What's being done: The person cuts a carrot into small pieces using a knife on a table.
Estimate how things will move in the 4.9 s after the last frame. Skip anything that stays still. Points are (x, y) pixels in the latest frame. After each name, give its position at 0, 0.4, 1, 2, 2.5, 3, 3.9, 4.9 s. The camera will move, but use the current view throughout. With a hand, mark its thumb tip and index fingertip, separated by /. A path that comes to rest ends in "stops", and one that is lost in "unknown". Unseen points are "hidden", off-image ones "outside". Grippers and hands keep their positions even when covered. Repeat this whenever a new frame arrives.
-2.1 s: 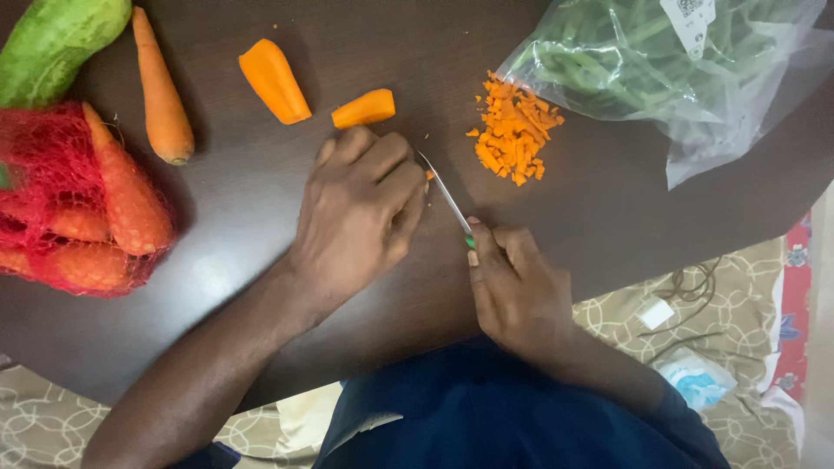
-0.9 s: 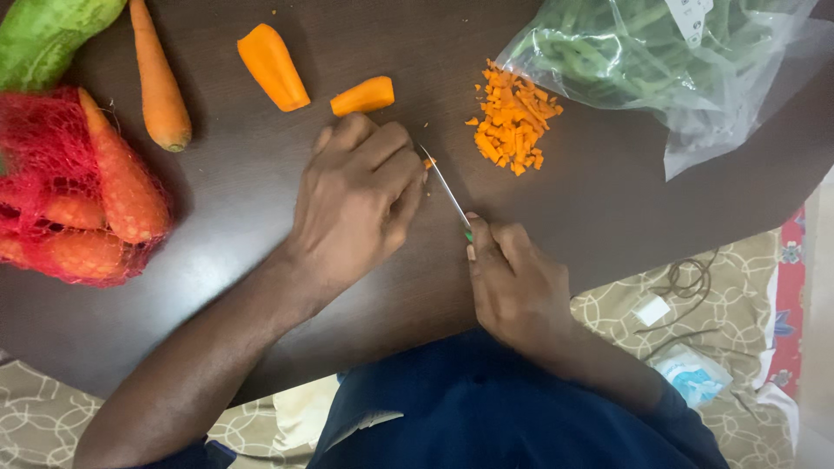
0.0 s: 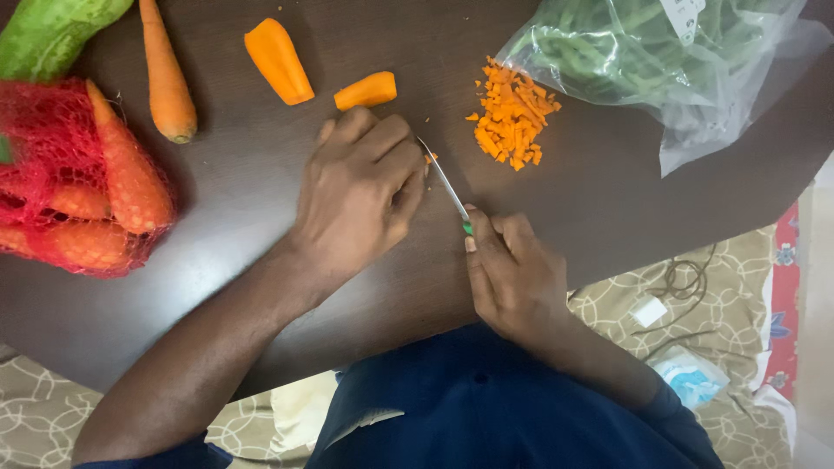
small knife with green handle: (465, 220) (454, 201) (466, 224) (462, 217) (456, 202) (462, 215) (465, 218) (449, 202)
left hand: (415, 178)/(409, 180) (415, 172)/(416, 168) (420, 169)/(412, 173) (416, 160)/(401, 172) (415, 159)/(409, 162) (414, 166)/(403, 168) (412, 164)/(399, 171) (413, 167)/(406, 166)
right hand: (468, 237)/(466, 211) (457, 224)/(457, 195) (466, 241)/(464, 218) (465, 235)/(463, 209) (461, 222)/(459, 195) (464, 235)/(461, 209) (468, 235)/(465, 208) (452, 226)/(447, 195)

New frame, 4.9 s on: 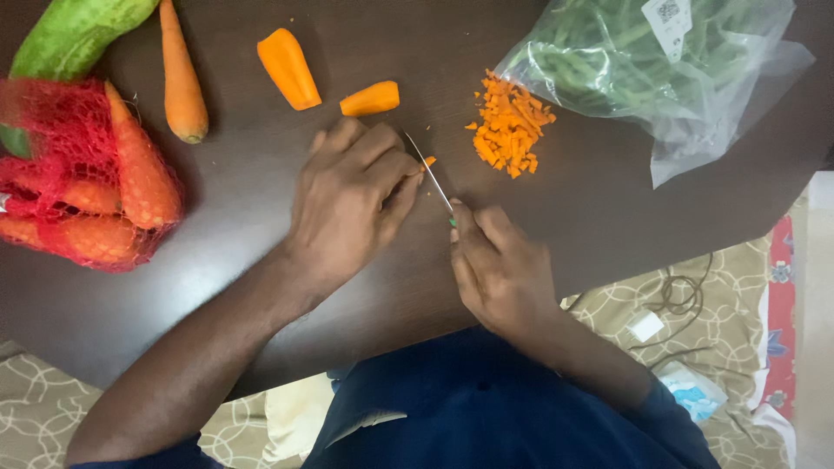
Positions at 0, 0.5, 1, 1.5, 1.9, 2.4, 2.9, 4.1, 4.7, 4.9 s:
small knife with green handle: (451, 212) (459, 224) (445, 202) (462, 228) (462, 227) (449, 205) (457, 219) stops
right hand: (454, 236)/(449, 206) (459, 240)/(458, 216) (448, 230)/(443, 196) (466, 250)/(461, 219) (465, 246)/(462, 221) (452, 228)/(446, 197) (457, 237)/(455, 214) stops

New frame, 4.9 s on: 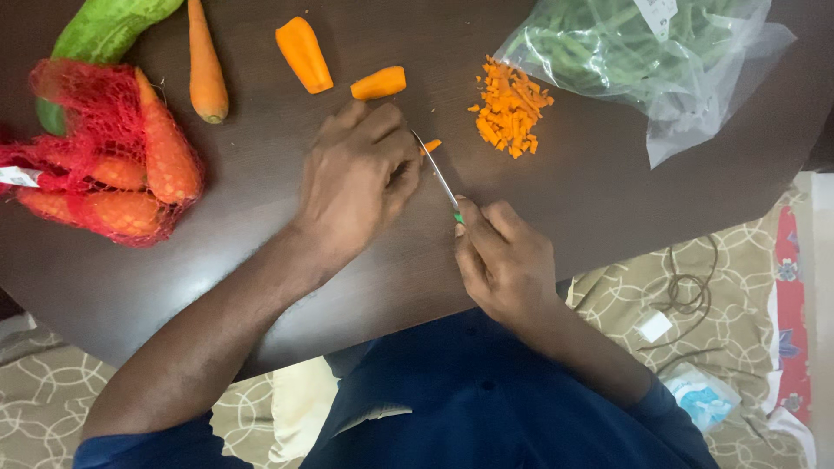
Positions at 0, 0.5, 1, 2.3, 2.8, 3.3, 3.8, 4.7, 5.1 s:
small knife with green handle: (456, 210) (447, 193) (455, 207) (482, 208) (484, 206) (466, 206) (458, 207) (461, 201) (455, 200)
thin carrot strips: (422, 150) (422, 152) (423, 150) (411, 184) (403, 151) (411, 142) stops
left hand: (413, 163)/(402, 170) (411, 166)/(403, 167) (410, 167)/(404, 167) (376, 201)/(444, 173) (396, 158)/(388, 146) (416, 151)/(408, 138) (415, 151)/(409, 151) (417, 148)/(408, 150) (418, 144)/(412, 149)
right hand: (456, 227)/(454, 204) (453, 215)/(447, 187) (457, 224)/(454, 199) (482, 224)/(485, 203) (481, 224)/(486, 200) (468, 224)/(467, 199) (458, 230)/(456, 202) (461, 218)/(462, 193) (456, 221)/(453, 197)

